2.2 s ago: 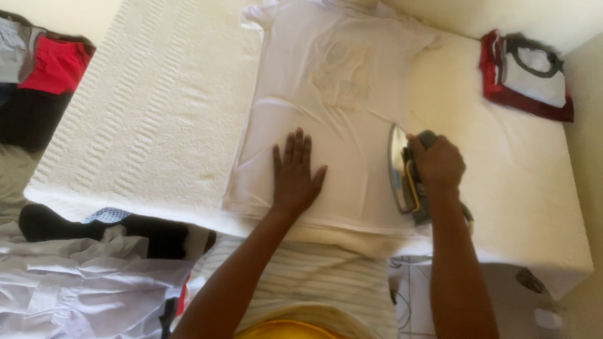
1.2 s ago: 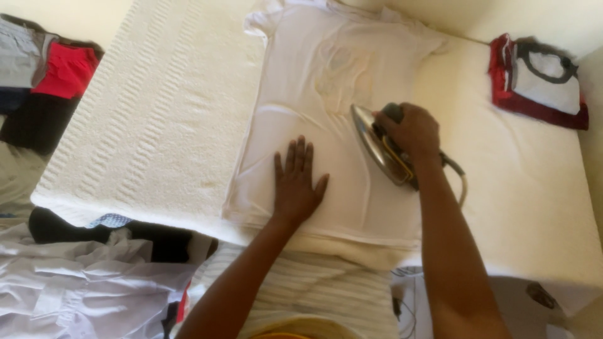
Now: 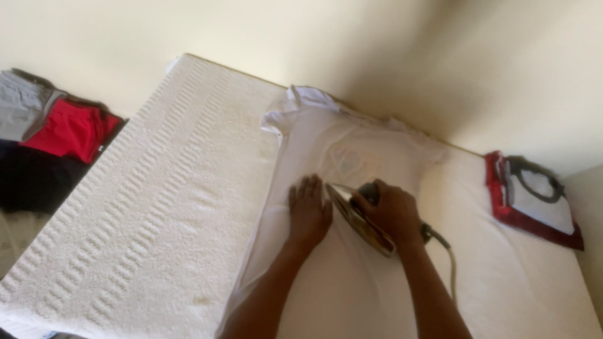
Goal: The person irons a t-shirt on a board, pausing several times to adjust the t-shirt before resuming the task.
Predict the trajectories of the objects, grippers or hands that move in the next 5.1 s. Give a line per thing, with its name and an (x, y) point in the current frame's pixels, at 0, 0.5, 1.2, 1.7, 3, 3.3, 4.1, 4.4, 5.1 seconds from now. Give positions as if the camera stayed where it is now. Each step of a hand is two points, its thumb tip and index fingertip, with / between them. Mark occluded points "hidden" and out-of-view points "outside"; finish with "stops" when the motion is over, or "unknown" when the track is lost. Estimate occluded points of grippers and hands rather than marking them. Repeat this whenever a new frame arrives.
white printed t-shirt: (337, 221) (337, 221) (337, 221) (337, 221) (337, 221) (337, 221) (337, 221) (337, 221) (346, 235)
steel clothes iron with dark handle: (366, 218) (344, 196) (338, 179) (376, 181) (417, 215) (416, 230) (417, 291) (415, 309) (415, 315)
left hand: (331, 202)/(321, 182) (280, 175)/(286, 164) (273, 177)/(283, 164) (276, 176)/(286, 165) (326, 183)/(349, 196) (326, 183)/(350, 196) (334, 206)/(336, 202) (319, 266)/(319, 251) outside
right hand: (349, 195)/(376, 197) (327, 171)/(351, 174) (323, 154)/(346, 154) (368, 150)/(388, 157) (420, 179)/(435, 193) (420, 195)/(435, 212) (409, 256)/(431, 272) (403, 273)/(431, 286) (403, 279)/(430, 290)

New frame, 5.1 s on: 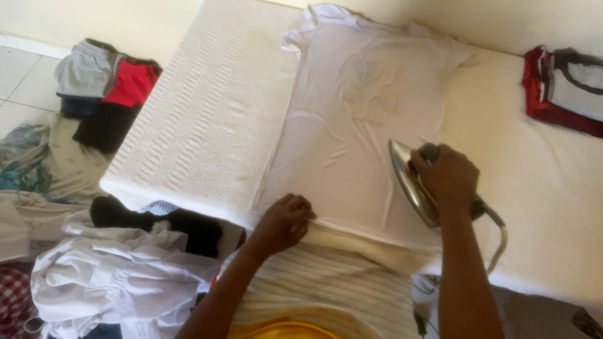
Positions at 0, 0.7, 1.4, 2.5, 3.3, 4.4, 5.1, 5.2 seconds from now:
steel clothes iron with dark handle: (420, 184) (421, 183) (397, 192) (319, 190) (346, 217) (439, 225) (463, 203) (482, 199)
left hand: (307, 223)/(310, 220) (303, 224)/(305, 226) (271, 172)/(266, 169) (253, 198)/(249, 197) (272, 185)/(272, 180) (307, 173)/(333, 170) (325, 186)/(335, 175) (330, 189)/(337, 177)
right hand: (408, 150)/(437, 164) (408, 152)/(439, 163) (376, 170)/(404, 169) (292, 182)/(318, 171) (322, 212)/(348, 201) (427, 193)/(453, 207) (460, 170)/(486, 188) (489, 167)/(508, 184)

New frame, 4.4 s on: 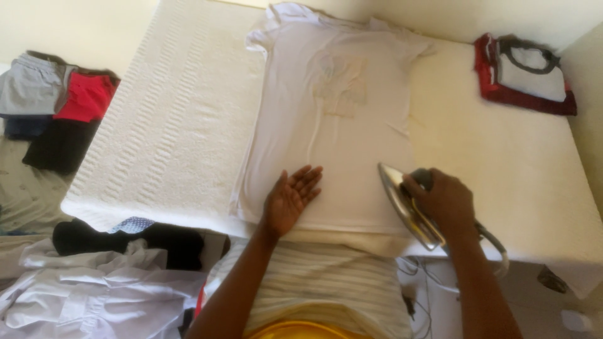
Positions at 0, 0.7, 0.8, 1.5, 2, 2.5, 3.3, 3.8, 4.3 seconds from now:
white printed t-shirt: (332, 124) (332, 124) (332, 124) (332, 124) (332, 124) (333, 128) (339, 130) (340, 131) (328, 207)
steel clothes iron with dark handle: (415, 207) (434, 184) (450, 178) (502, 180) (504, 185) stops
left hand: (284, 171)/(309, 166) (304, 183)/(312, 171) (308, 185)/(314, 172) (354, 238)/(354, 214) (341, 229)/(341, 217) (335, 225)/(335, 221) (315, 234)/(321, 224) (244, 218)/(257, 205) (234, 311)/(234, 299)
right hand: (401, 178)/(425, 188) (428, 153)/(453, 167) (453, 147)/(472, 162) (558, 196)/(527, 198) (526, 239)/(530, 232) (366, 242)/(371, 239) (414, 235)/(442, 227) (421, 225)/(426, 220) unknown

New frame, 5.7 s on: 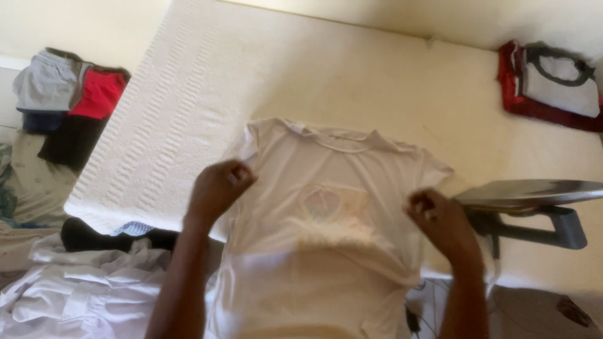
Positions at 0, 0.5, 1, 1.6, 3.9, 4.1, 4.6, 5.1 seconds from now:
white printed t-shirt: (325, 245) (332, 243) (301, 268) (322, 312) (388, 141) (360, 131) (332, 146) (329, 171)
left hand: (257, 181)/(250, 177) (291, 125)/(292, 120) (279, 147)/(285, 139) (309, 322)/(316, 282) outside (255, 3)/(263, 3) (256, 44)/(257, 41) (267, 177)/(231, 157)
right hand: (407, 212)/(413, 203) (408, 160)/(414, 152) (349, 214)/(350, 155) (400, 239)/(415, 255) (571, 53)/(568, 48) (482, 44)/(482, 41) (406, 53)/(411, 51) (398, 194)/(426, 178)

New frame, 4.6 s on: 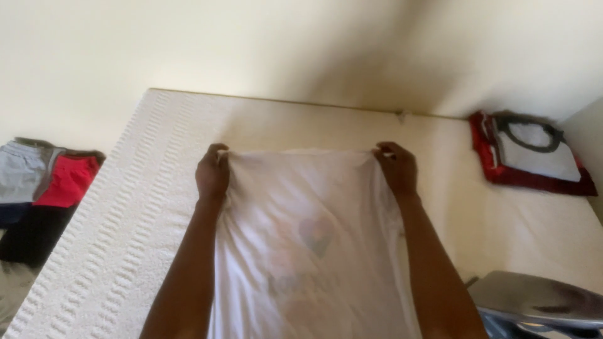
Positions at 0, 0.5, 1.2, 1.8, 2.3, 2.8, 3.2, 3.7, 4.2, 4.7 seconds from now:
white printed t-shirt: (309, 259) (306, 298) (306, 298) (303, 280) (307, 269) (299, 280) stops
steel clothes iron with dark handle: (537, 306) (537, 306) (537, 306) (537, 306) (537, 306) (537, 306) (537, 306) (564, 330) (438, 285) (410, 248)
left hand: (221, 151)/(223, 147) (237, 304)/(194, 283) outside/(183, 332) (418, 199)/(398, 182) (430, 211)/(428, 206) (435, 219)/(437, 193) (444, 291)/(430, 252) (441, 290)/(441, 264) (366, 206)/(368, 189) (372, 219)/(369, 193)
right hand: (376, 149)/(381, 145) (388, 309)/(417, 286) outside (410, 255)/(419, 253) (426, 258)/(435, 261) (423, 275)/(434, 257) (451, 329)/(453, 317) outside (408, 243)/(437, 251) (397, 221)/(425, 232)

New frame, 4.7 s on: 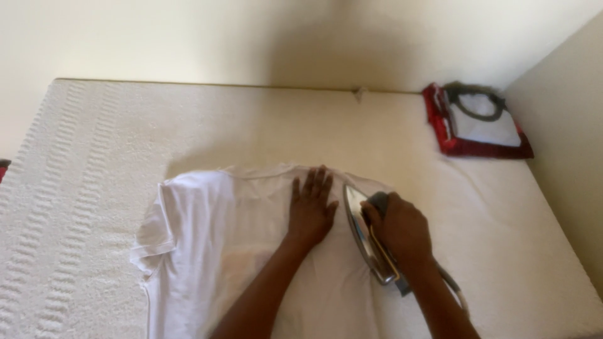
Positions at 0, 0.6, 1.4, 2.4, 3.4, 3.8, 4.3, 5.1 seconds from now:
white printed t-shirt: (259, 273) (259, 273) (259, 273) (259, 273) (259, 273) (259, 273) (264, 284) (253, 286)
steel clothes iron with dark handle: (376, 235) (378, 215) (348, 242) (327, 214) (273, 218) (245, 209) (241, 206) (237, 210)
left hand: (337, 203)/(331, 176) (336, 202)/(330, 176) (310, 173)/(311, 159) (271, 160)/(279, 160) (200, 189)/(188, 172) (159, 204)/(151, 173) (114, 232)/(111, 220) (95, 236)/(99, 244)
right hand: (361, 204)/(389, 211) (367, 181)/(393, 189) (333, 208)/(357, 211) (307, 197)/(332, 188) (245, 211)/(275, 194) (212, 194)/(245, 180) (210, 191)/(241, 180) (203, 197)/(235, 184)

